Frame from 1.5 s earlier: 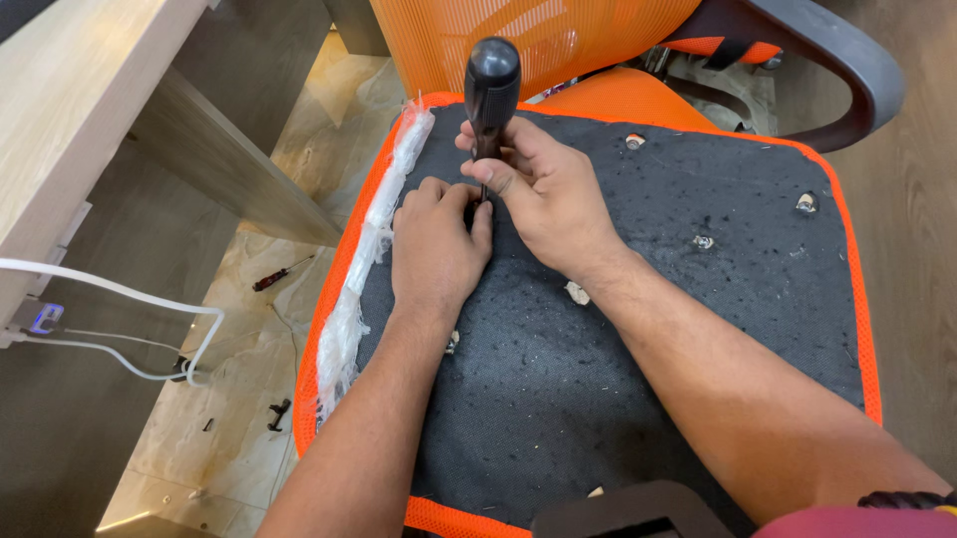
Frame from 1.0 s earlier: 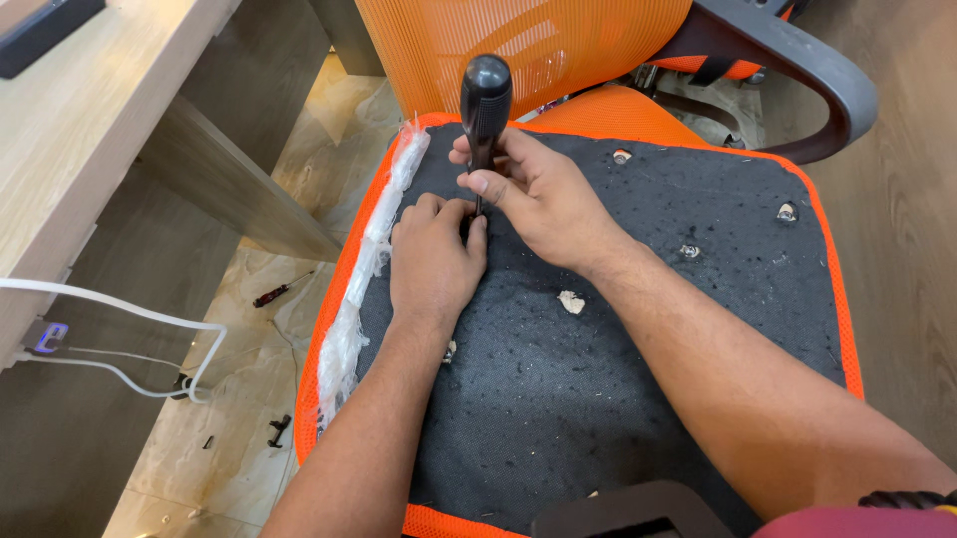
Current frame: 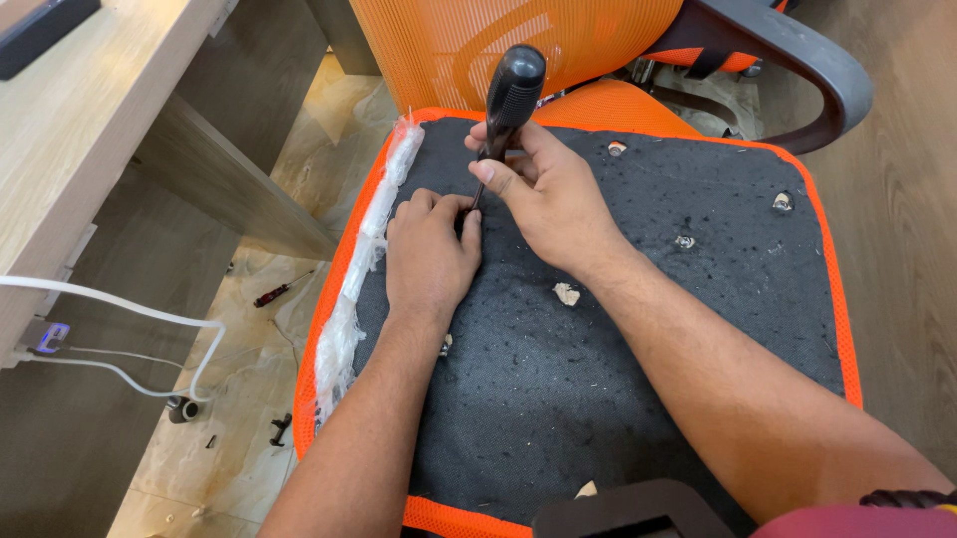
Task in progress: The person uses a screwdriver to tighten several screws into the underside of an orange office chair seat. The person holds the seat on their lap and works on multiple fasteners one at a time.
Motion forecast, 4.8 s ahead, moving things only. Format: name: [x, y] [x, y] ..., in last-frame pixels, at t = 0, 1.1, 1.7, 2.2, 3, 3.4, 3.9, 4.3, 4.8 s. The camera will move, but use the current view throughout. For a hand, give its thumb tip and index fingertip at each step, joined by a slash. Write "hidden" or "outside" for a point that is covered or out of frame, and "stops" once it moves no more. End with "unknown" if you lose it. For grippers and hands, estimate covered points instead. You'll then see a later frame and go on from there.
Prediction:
black-handled screwdriver: [501, 126] [501, 137] [537, 135] [596, 122] [618, 175] [640, 168] [624, 159] [646, 174] [659, 185]
left hand: [476, 218]/[471, 208] [477, 218]/[472, 207] [476, 218]/[471, 207] [477, 220]/[471, 207] [475, 218]/[469, 211] [468, 221]/[470, 208] [483, 239]/[477, 212] [490, 239]/[482, 209] [498, 252]/[485, 214]
right hand: [482, 170]/[480, 137] [488, 176]/[478, 138] [506, 164]/[520, 138] [568, 139]/[570, 120] [599, 175]/[604, 180] [635, 153]/[622, 153] [619, 152]/[612, 147] [637, 170]/[632, 159] [644, 186]/[653, 161]

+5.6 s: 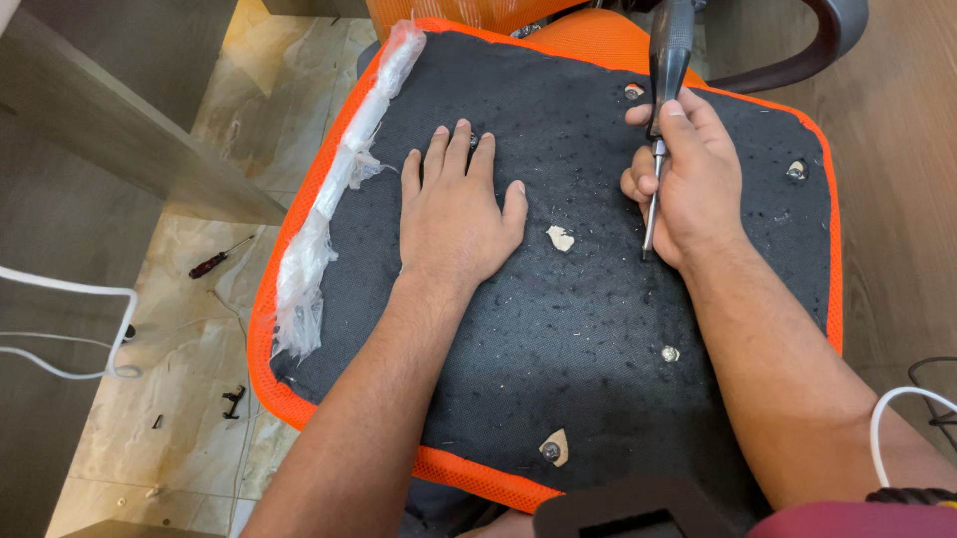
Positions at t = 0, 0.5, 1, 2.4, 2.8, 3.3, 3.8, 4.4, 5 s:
black-handled screwdriver: [662, 120] [819, 98] [886, 69] [910, 60] [903, 61] [903, 58] [901, 58] [892, 65] [876, 67]
small silver screw: [796, 172] [796, 172] [796, 172] [816, 108] [807, 111] [811, 109] [813, 112] [808, 115] [811, 121]
left hand: [515, 189]/[480, 136] [642, 220]/[630, 164] [749, 192]/[749, 152] [770, 163]/[768, 132] [768, 165]/[768, 132] [768, 164]/[768, 131] [767, 166]/[768, 132] [764, 168]/[770, 131] [765, 158]/[763, 140]
right hand: [676, 107]/[657, 90] [836, 88]/[891, 41] [890, 82]/[884, 50] [914, 55]/[932, 42] [914, 59]/[942, 42] [914, 57]/[929, 34] [921, 59]/[912, 38] [887, 59]/[918, 39] [847, 73]/[881, 50]

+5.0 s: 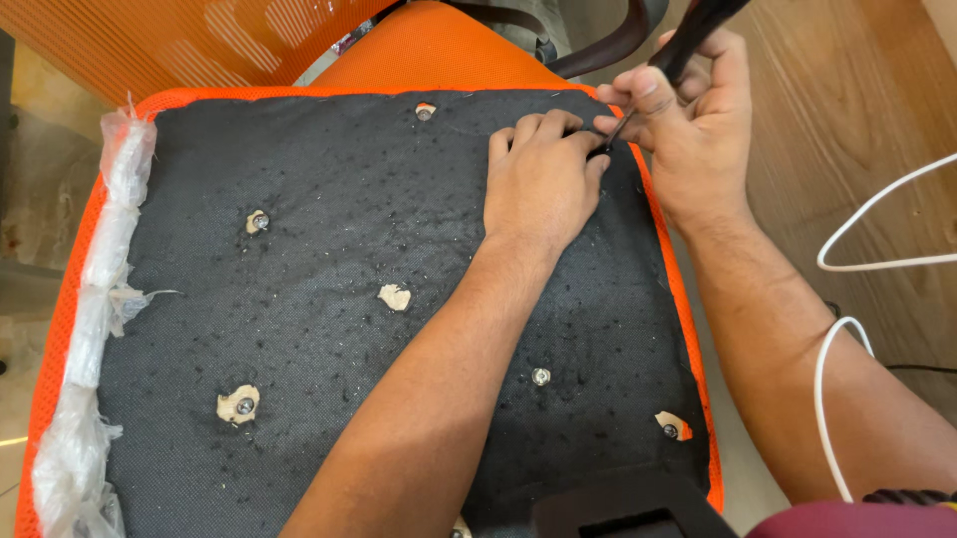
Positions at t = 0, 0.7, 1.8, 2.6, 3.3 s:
black-handled screwdriver: [670, 60] [686, 48] stops
left hand: [603, 161]/[599, 141] [598, 165]/[598, 139] [597, 178]/[593, 137] [596, 180]/[593, 140] [605, 190]/[593, 134]
right hand: [645, 71]/[671, 41] [639, 97]/[641, 85] [624, 100]/[620, 88] [631, 98]/[631, 92] [626, 102]/[630, 100]

